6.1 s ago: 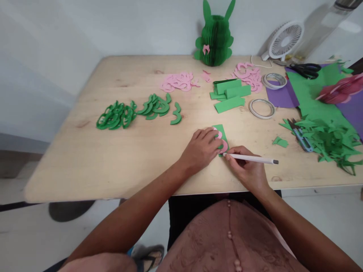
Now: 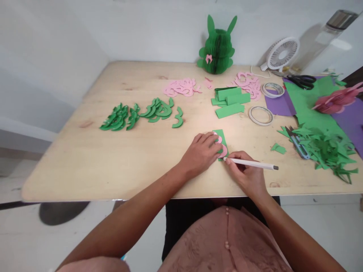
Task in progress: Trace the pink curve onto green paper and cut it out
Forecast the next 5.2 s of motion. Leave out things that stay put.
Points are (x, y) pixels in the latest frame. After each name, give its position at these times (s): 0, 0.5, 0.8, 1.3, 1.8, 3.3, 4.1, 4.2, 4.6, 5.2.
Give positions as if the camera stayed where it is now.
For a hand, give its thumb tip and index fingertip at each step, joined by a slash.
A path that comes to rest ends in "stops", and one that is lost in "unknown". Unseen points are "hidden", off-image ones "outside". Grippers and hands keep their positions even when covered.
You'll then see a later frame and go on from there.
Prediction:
white pen with dark end: (251, 163) (252, 163) (251, 163) (249, 163) (247, 164) (258, 160) (243, 169) (241, 169) (240, 169) (229, 136)
right hand: (228, 160)/(227, 162) (229, 159)/(228, 162) (228, 160)/(227, 162) (226, 160)/(225, 161) (225, 161)/(223, 161) (236, 155)/(233, 155) (235, 159)/(226, 152) (234, 159)/(226, 152) (233, 160)/(225, 152) (225, 133)/(220, 125)

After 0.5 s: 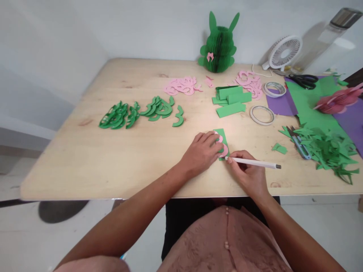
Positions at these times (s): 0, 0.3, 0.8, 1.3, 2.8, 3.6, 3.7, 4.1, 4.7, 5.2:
white pen with dark end: (253, 162) (252, 162) (250, 163) (248, 163) (259, 160) (244, 169) (243, 168) (241, 169) (230, 136) (227, 135)
right hand: (230, 159)/(229, 161) (229, 159)/(229, 161) (228, 159)/(226, 161) (226, 161)/(224, 160) (237, 155)/(234, 154) (236, 159)/(228, 151) (235, 159)/(227, 151) (234, 159)/(226, 151) (227, 132)/(221, 124) (223, 131)/(219, 125)

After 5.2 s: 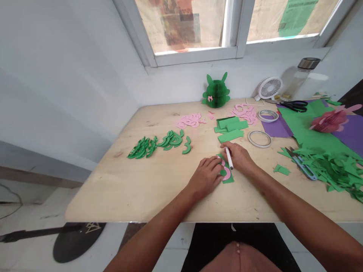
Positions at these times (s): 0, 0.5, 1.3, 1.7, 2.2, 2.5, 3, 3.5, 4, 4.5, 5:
white pen with dark end: (229, 158) (230, 158) (231, 159) (239, 153) (237, 157) (235, 160) (238, 162) (238, 163) (237, 162) (239, 161) (243, 160)
left hand: (222, 176)/(223, 173) (222, 175)/(223, 172) (223, 176)/(224, 171) (223, 175)/(224, 171) (223, 176)/(225, 171) (223, 176)/(224, 171) (223, 175)/(223, 171) (222, 175)/(223, 171) (202, 160)/(205, 152) (187, 175)/(181, 162) (130, 235)/(121, 213)
right hand: (225, 154)/(221, 149) (225, 154)/(220, 148) (225, 156)/(221, 149) (228, 146)/(225, 145) (223, 150)/(220, 146) (222, 153)/(219, 150) (225, 154)/(222, 151) (224, 155)/(221, 151) (224, 154)/(222, 151) (226, 155)/(223, 151) (227, 155)/(225, 152)

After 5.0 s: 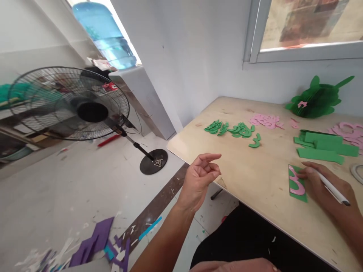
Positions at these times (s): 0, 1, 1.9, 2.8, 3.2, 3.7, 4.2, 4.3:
white pen with dark end: (330, 187) (326, 184) (323, 184) (321, 184) (323, 185) (334, 187) (332, 175) (331, 174)
left hand: (222, 172)/(217, 157) (214, 185)/(216, 194) (259, 253)/(276, 252) (309, 210)/(308, 191) stops
right hand: (307, 171)/(302, 167) (305, 170)/(301, 165) (306, 169)/(299, 164) (304, 168)/(298, 164) (305, 168)/(297, 164) (311, 165)/(302, 160) (301, 165)/(301, 164) (300, 166)/(300, 165)

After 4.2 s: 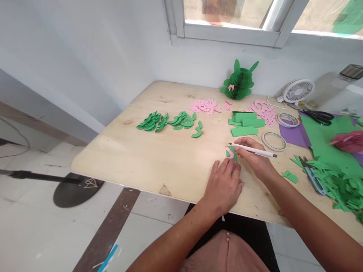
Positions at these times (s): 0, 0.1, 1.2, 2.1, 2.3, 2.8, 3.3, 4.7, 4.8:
white pen with dark end: (254, 150) (253, 149) (249, 146) (248, 147) (248, 147) (251, 150) (245, 154) (242, 156) (242, 157)
left hand: (242, 182)/(241, 167) (243, 182)/(241, 166) (242, 183)/(240, 166) (242, 182)/(240, 167) (242, 182)/(239, 166) (242, 183)/(240, 166) (241, 182)/(239, 167) (221, 168)/(229, 160) (221, 171)/(230, 161)

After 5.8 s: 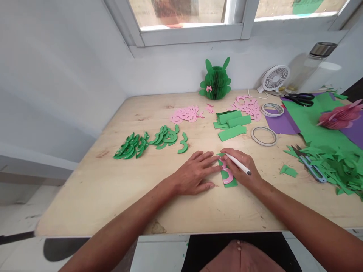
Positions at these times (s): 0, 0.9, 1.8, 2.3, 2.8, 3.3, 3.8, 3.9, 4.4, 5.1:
left hand: (215, 187)/(224, 169) (210, 182)/(219, 167) (212, 186)/(221, 171) (212, 185)/(221, 170) (212, 186)/(222, 171) (210, 177)/(216, 167) (213, 183)/(221, 169) (213, 184)/(221, 169) stops

